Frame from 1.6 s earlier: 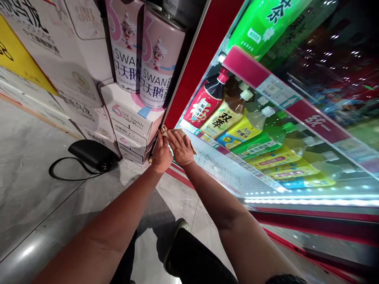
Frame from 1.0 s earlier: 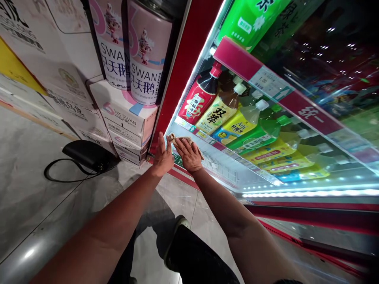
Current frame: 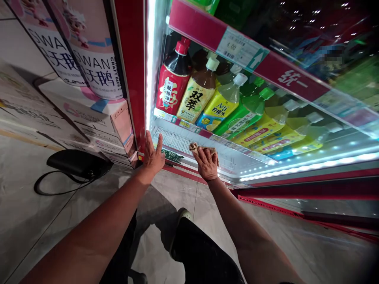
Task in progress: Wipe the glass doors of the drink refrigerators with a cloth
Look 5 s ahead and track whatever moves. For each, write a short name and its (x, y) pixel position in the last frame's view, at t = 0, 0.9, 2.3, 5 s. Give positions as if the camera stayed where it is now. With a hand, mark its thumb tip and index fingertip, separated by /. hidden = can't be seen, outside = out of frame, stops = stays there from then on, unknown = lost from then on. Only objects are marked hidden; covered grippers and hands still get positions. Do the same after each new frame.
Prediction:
beige cleaning cloth: (203, 150) (229, 161) (262, 179) (218, 163)
left hand: (162, 153)/(160, 134) (166, 155)/(160, 135) (173, 156)/(161, 136) (169, 160)/(165, 140)
right hand: (199, 160)/(192, 152) (214, 163)/(219, 156) (263, 177)/(275, 179) (231, 162)/(231, 162)

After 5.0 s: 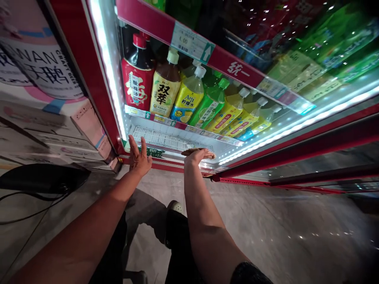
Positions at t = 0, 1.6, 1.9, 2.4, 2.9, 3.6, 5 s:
beige cleaning cloth: (197, 152) (160, 149) (152, 136) (162, 147) (145, 146) (127, 142) (149, 153)
left hand: (150, 157)/(142, 137) (141, 157)/(135, 138) (141, 155)/(124, 139) (138, 156)/(124, 140) (136, 156)/(125, 141) (132, 155)/(116, 144) (133, 160)/(121, 147)
right hand: (207, 149)/(208, 149) (160, 144)/(155, 141) (150, 141)/(156, 127) (162, 157)/(151, 153) (145, 155)/(134, 150) (129, 152)/(116, 146) (151, 160)/(139, 156)

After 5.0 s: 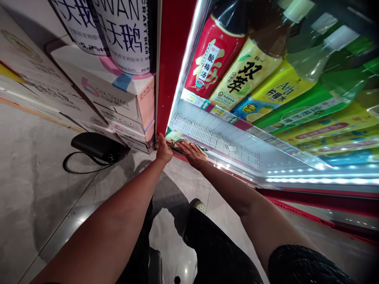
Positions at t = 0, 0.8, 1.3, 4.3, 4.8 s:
beige cleaning cloth: (188, 146) (203, 156) (218, 161) (201, 157) (169, 133)
right hand: (189, 154)/(177, 147) (204, 163)/(193, 156) (216, 168)/(209, 161) (205, 146)/(203, 144) (170, 118)/(167, 118)

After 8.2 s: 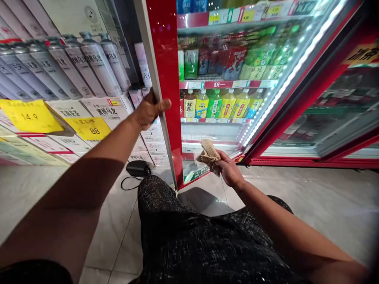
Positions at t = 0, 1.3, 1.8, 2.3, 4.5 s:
beige cleaning cloth: (208, 153) (240, 195) (268, 196) (354, 259) outside
red-framed glass refrigerator door: (237, 83) hidden hidden (297, 36) outside
right hand: (215, 164)/(210, 150) (237, 189)/(225, 183) (281, 197)/(270, 189) outside/(364, 259) outside

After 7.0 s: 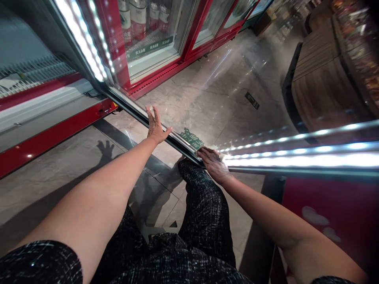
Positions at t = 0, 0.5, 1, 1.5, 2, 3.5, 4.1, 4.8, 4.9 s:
beige cleaning cloth: (210, 154) (201, 149) (191, 144) (181, 134) (171, 128) (168, 112) (166, 110) (159, 116) (156, 117)
red-framed glass refrigerator door: (222, 83) (219, 81) (213, 79) (204, 79) (201, 74) (224, 60) (191, 70) (204, 46) (209, 44)
left hand: (171, 129)/(153, 106) (180, 125)/(156, 99) (164, 108)/(132, 79) (157, 109)/(130, 76) (152, 106)/(127, 69) (151, 87)/(131, 53) (139, 81)/(110, 38) (140, 79)/(115, 38) (140, 79)/(116, 39)
right hand: (206, 161)/(195, 152) (201, 158)/(190, 149) (188, 152)/(179, 144) (178, 144)/(169, 135) (171, 138)/(162, 129) (162, 123)/(150, 109) (163, 123)/(151, 105) (156, 125)/(145, 114) (153, 126)/(142, 117)

